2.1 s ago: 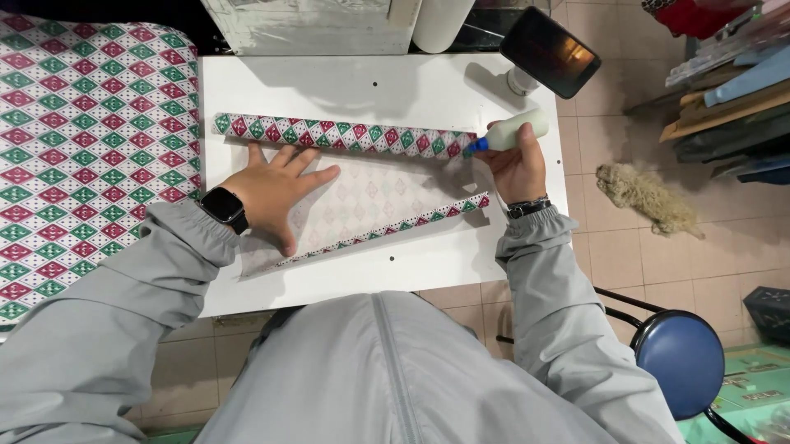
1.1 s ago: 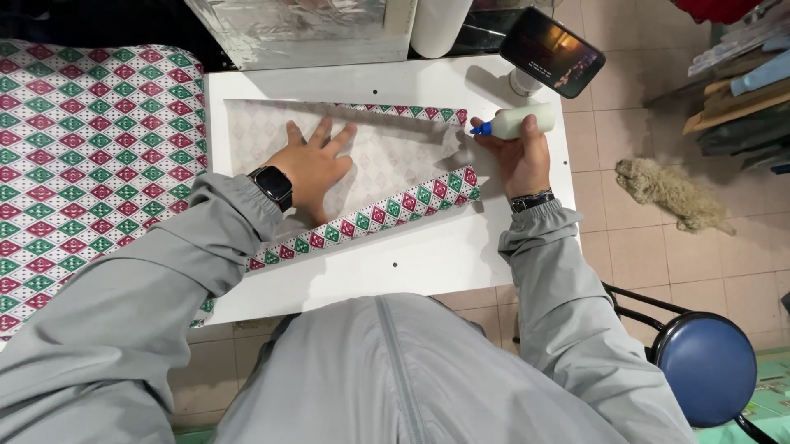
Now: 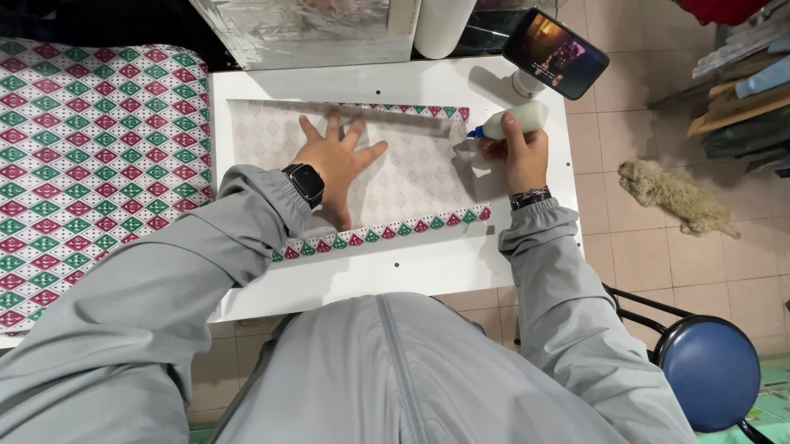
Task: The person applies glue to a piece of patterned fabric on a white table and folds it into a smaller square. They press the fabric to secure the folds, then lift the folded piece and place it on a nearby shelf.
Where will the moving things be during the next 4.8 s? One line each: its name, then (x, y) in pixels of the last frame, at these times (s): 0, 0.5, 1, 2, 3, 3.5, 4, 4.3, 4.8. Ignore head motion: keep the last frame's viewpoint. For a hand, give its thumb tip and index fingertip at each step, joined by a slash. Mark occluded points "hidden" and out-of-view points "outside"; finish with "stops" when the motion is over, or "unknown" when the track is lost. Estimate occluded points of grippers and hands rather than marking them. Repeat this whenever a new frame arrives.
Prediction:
white glue bottle with blue nozzle: (512, 121) (508, 115) (497, 87) (490, 71) (495, 87) (500, 114) (502, 149) (504, 171) (511, 211)
right hand: (507, 114)/(498, 126) (497, 114)/(495, 115) (483, 86)/(489, 82) (467, 71)/(481, 73) (472, 86)/(482, 88) (482, 111)/(495, 119) (484, 149)/(487, 153) (487, 170)/(487, 179) (494, 212)/(494, 217)

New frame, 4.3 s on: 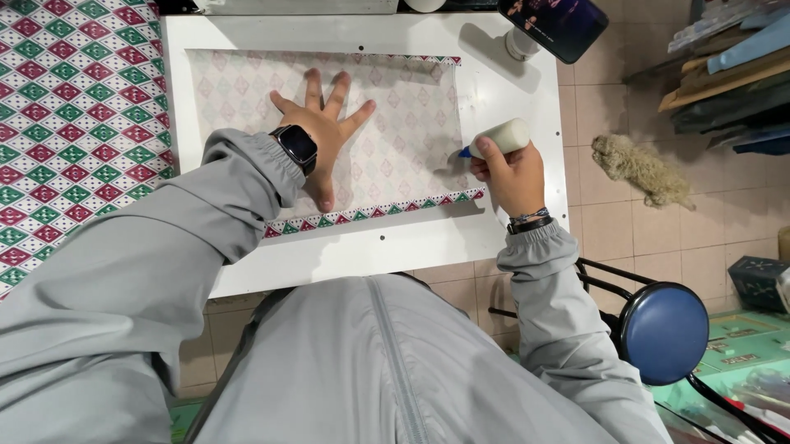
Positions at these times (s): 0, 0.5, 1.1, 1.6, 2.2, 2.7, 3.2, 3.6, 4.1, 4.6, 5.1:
white glue bottle with blue nozzle: (499, 139) (504, 182) (503, 211) (530, 201) (543, 163) (522, 148) stops
diamond-patterned wrapping sheet: (331, 138) (330, 139) (333, 139) (337, 137) (338, 139) (338, 141) (334, 151) (334, 157) (348, 192) (356, 200) (357, 199)
left hand: (327, 217)/(373, 102) (328, 218)/(373, 103) (326, 216)/(372, 104) (327, 216)/(373, 101) (326, 218)/(370, 103) (335, 224)/(369, 105) (335, 224)/(365, 109) (341, 233)/(362, 119) (384, 255)/(340, 145) (409, 228)/(317, 168) (417, 225)/(320, 171)
right hand: (482, 138)/(480, 148) (487, 183)/(486, 188) (489, 214)/(491, 214) (540, 195)/(504, 216) (535, 157)/(552, 166) (525, 139)/(544, 163) (536, 223)/(545, 234) (399, 296)/(406, 298) (406, 335)/(413, 334) (393, 341)/(392, 330) (370, 320)/(364, 314)

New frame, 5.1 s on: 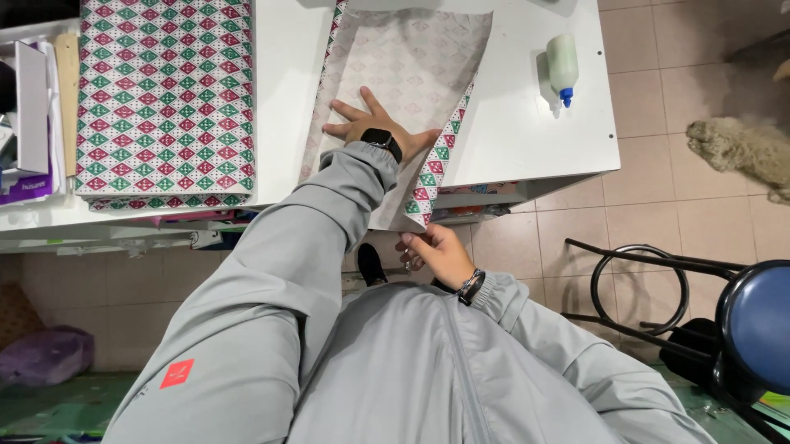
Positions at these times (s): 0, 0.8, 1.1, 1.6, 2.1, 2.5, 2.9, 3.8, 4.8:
diamond-patterned wrapping sheet: (393, 113) (391, 126) (393, 127) (402, 129) (416, 131) (416, 125) (414, 120) (387, 97) (383, 96)
left hand: (447, 133)/(362, 89) (406, 140)/(364, 102) (395, 143)/(402, 115) (371, 166)/(416, 95) (385, 174)/(419, 97) (399, 165)/(408, 92) (358, 182)/(404, 111) (379, 172)/(375, 121) (363, 147)/(374, 134)
right hand: (406, 238)/(401, 235) (438, 232)/(432, 236) (455, 226)/(448, 234) (475, 218)/(469, 230) (498, 190)/(491, 202) (507, 166)/(502, 182) (502, 139)/(498, 157) (448, 87)/(447, 107) (404, 80)/(410, 94)

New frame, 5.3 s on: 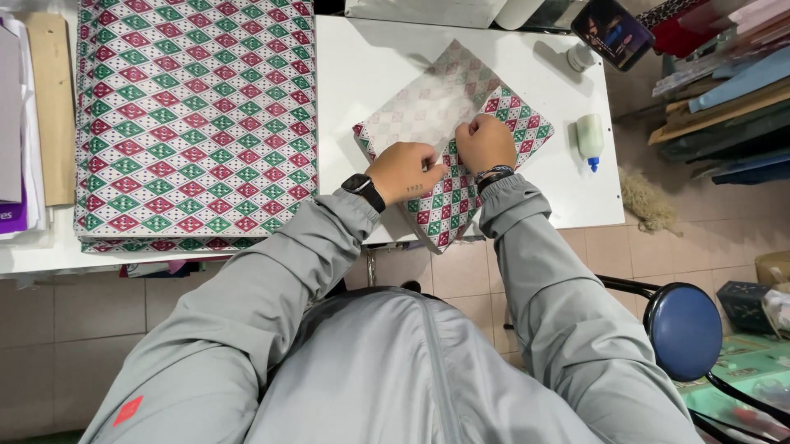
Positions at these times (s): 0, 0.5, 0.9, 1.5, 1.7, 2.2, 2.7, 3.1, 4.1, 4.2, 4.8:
left hand: (442, 167)/(427, 176) (437, 169)/(426, 172) (439, 173)/(426, 178) (436, 174)/(427, 177) (436, 169)/(429, 168) (428, 171)/(422, 171) (429, 173)/(421, 172) (426, 170)/(420, 169) stops
right hand: (467, 128)/(469, 142) (482, 118)/(477, 109) (494, 102)/(488, 111) (494, 114)/(496, 103) (491, 109)/(489, 104) (480, 106)/(475, 102) (488, 166)/(492, 130) (483, 161)/(497, 125) (466, 147)/(497, 118) (468, 147)/(501, 118) (472, 155)/(471, 111)

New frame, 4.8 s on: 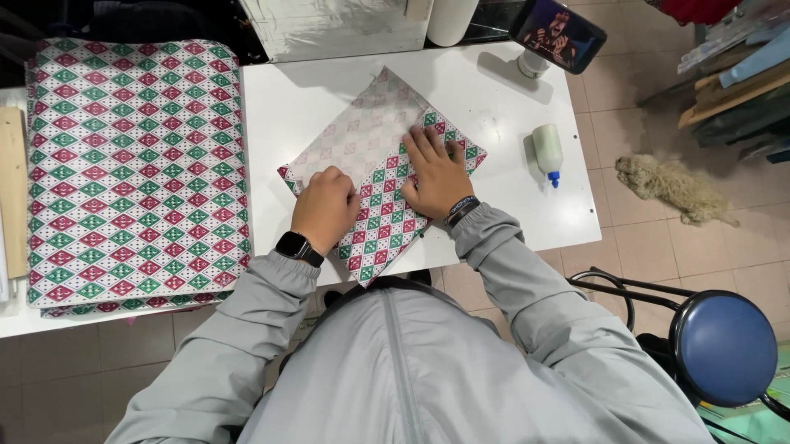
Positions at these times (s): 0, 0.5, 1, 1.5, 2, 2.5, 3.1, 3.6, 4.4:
left hand: (354, 199)/(349, 200) (353, 199)/(349, 200) (354, 194)/(349, 197) (353, 197)/(354, 172) (375, 225)/(375, 178) (383, 240)/(374, 172) (396, 257)/(369, 168) (388, 265)/(367, 167) (351, 277)/(346, 182)
right hand: (409, 182)/(405, 137) (408, 160)/(422, 123) (402, 158)/(422, 124) (385, 178)/(430, 131) (398, 162)/(432, 128) (376, 196)/(404, 150) (397, 274)/(392, 217) (438, 227)/(463, 184) (442, 187)/(488, 164)

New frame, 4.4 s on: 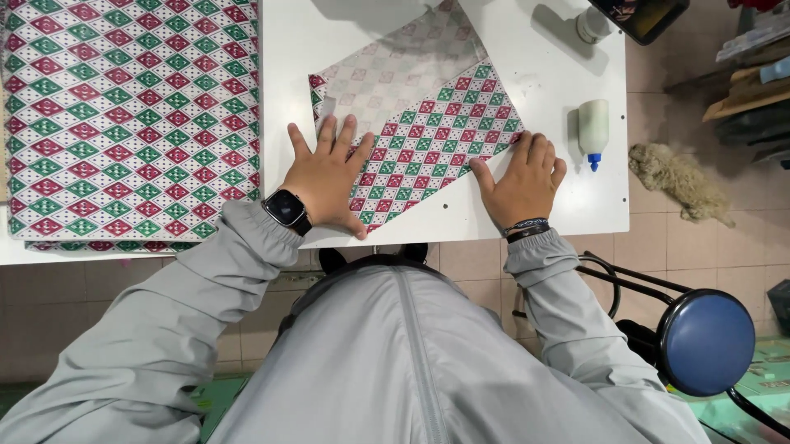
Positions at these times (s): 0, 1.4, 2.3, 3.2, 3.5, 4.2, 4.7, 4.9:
diamond-patterned wrapping sheet: (411, 113) (407, 110) (402, 122) (405, 127) (405, 144) (415, 147) (410, 145) (403, 144)
left hand: (366, 242)/(371, 138) (374, 233)/(364, 135) (360, 208)/(355, 134) (376, 169)/(355, 94) (374, 177)/(376, 95) (376, 178)/(393, 96) (374, 172)/(387, 94) (371, 174)/(374, 81)
right hand: (473, 156)/(525, 136) (467, 185)/(501, 148) (482, 187)/(513, 157) (519, 194)/(522, 190) (522, 198)/(527, 199) (521, 178)/(519, 181) (515, 177)/(513, 178) (502, 192)/(501, 194)

